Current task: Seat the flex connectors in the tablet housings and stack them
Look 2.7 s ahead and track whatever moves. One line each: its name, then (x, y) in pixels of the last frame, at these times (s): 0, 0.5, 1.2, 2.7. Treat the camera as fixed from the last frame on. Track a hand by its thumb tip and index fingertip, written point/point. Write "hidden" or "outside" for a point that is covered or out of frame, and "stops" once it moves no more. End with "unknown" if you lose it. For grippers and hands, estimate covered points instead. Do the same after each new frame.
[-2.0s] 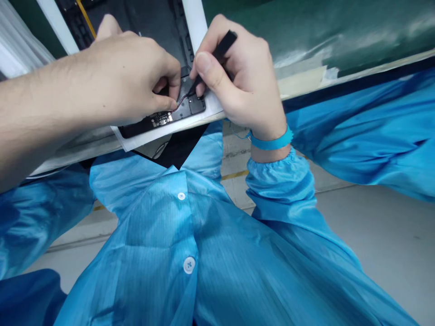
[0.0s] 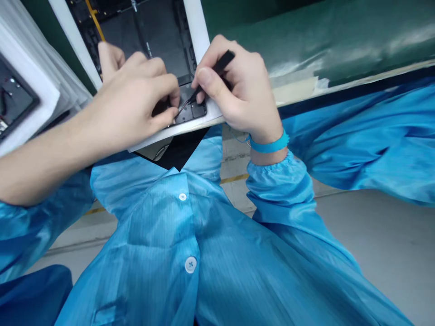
black spudger tool: (207, 81) (201, 76) (208, 78) (212, 70)
left hand: (175, 107)/(171, 108) (161, 130)/(184, 109) (167, 127)/(186, 107) (172, 120)/(180, 114)
right hand: (190, 69)/(195, 92) (183, 66)/(190, 91) (201, 71)/(204, 94) (200, 62)/(197, 88)

